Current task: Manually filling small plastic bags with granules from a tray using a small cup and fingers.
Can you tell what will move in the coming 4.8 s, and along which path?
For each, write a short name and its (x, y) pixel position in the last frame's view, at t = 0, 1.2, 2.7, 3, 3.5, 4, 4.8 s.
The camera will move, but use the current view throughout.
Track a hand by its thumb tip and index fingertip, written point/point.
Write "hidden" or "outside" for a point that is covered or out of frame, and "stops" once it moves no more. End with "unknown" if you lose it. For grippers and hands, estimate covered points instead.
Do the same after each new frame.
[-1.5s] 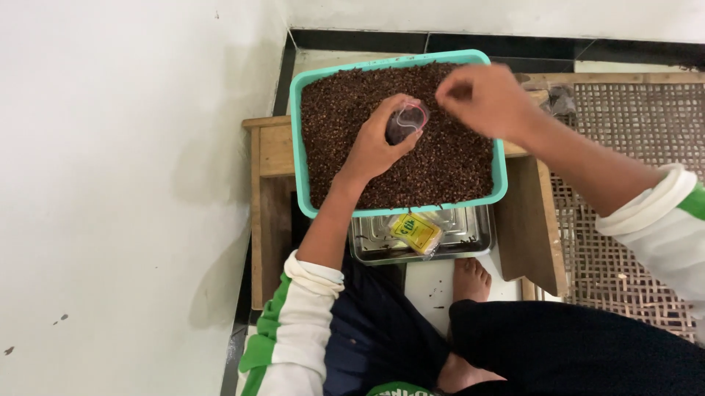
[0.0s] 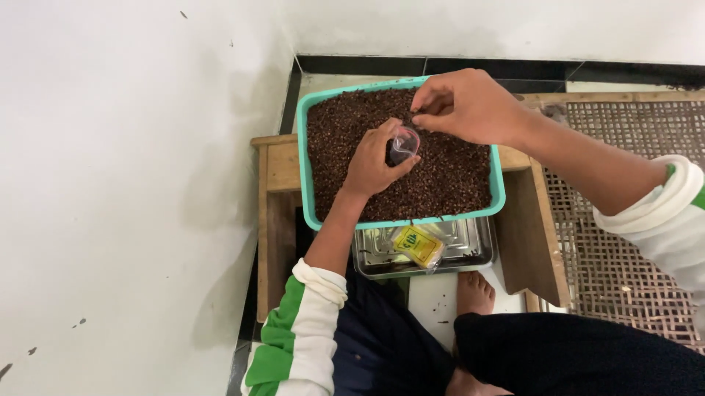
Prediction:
right hand: (421, 124)/(419, 114) (448, 141)/(445, 127) (417, 132)/(410, 122) (420, 132)/(409, 126) (418, 133)/(408, 127) (417, 134)/(407, 129) (422, 122)/(413, 117)

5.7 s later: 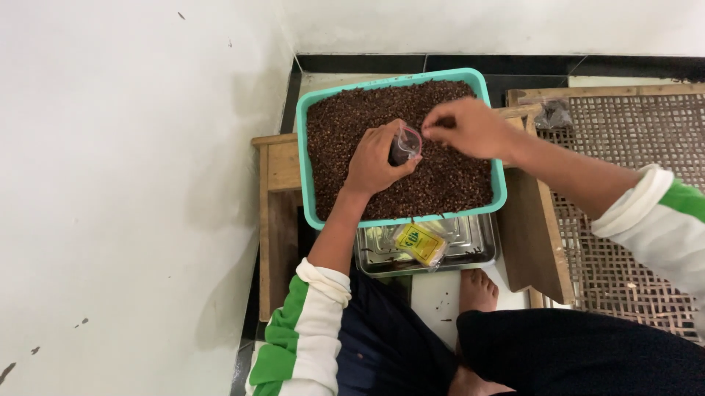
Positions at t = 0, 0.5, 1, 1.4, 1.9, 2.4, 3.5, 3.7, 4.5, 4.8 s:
right hand: (429, 136)/(426, 134) (414, 128)/(405, 123) (415, 130)/(406, 123) (413, 129)/(406, 126) (428, 179)/(427, 148) (432, 147)/(432, 140) (419, 132)/(408, 124) (419, 132)/(405, 125) (418, 184)/(425, 158) (429, 172)/(427, 158)

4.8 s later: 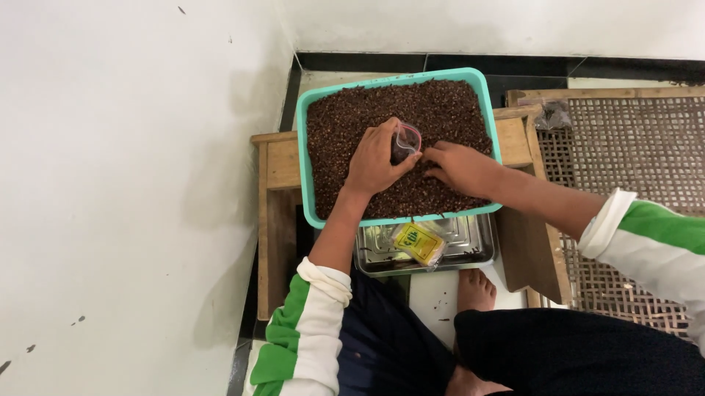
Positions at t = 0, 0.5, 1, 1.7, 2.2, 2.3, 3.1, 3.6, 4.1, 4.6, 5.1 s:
right hand: (430, 171)/(427, 157) (423, 119)/(418, 111) (415, 131)/(407, 115) (416, 132)/(410, 121) (431, 129)/(432, 124) (424, 172)/(431, 142) (425, 124)/(421, 117) (419, 129)/(411, 119) (416, 131)/(412, 126) (434, 117)/(429, 113) (429, 154)/(430, 128)

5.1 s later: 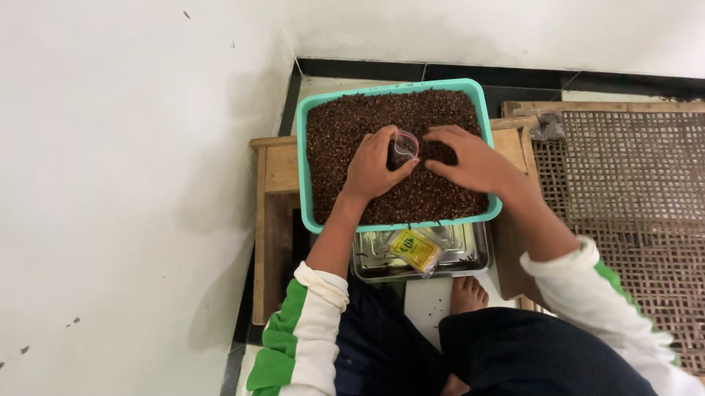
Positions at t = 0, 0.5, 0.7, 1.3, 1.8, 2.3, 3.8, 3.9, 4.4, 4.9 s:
right hand: (427, 160)/(428, 135) (429, 184)/(433, 156) (432, 167)/(436, 150) (451, 181)/(447, 159) (440, 169)/(436, 164) (421, 139)/(417, 130) (423, 141)/(422, 126) (416, 140)/(416, 122) (419, 134)/(414, 120) (421, 137)/(416, 130)

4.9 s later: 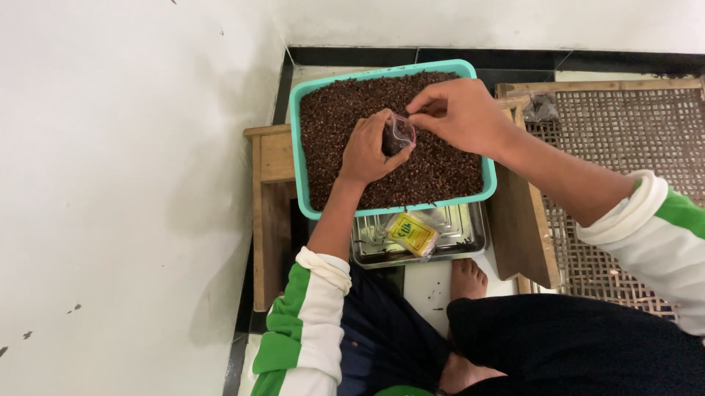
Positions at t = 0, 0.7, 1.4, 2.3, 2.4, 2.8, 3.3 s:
small clear zip bag of granules: (398, 134) (400, 142) (409, 157) (416, 137) (416, 138) (412, 150) (419, 144)
left hand: (412, 149)/(392, 113) (418, 151)/(395, 127) (403, 136)/(407, 135) (397, 119)/(402, 117) (396, 118)/(402, 116) (419, 136)/(412, 136) (408, 126)/(413, 124)
right hand: (416, 118)/(411, 111) (408, 163)/(415, 140) (421, 140)/(420, 136) (408, 169)/(416, 142) (419, 159)/(422, 139) (417, 162)/(420, 150) (443, 143)/(432, 138)

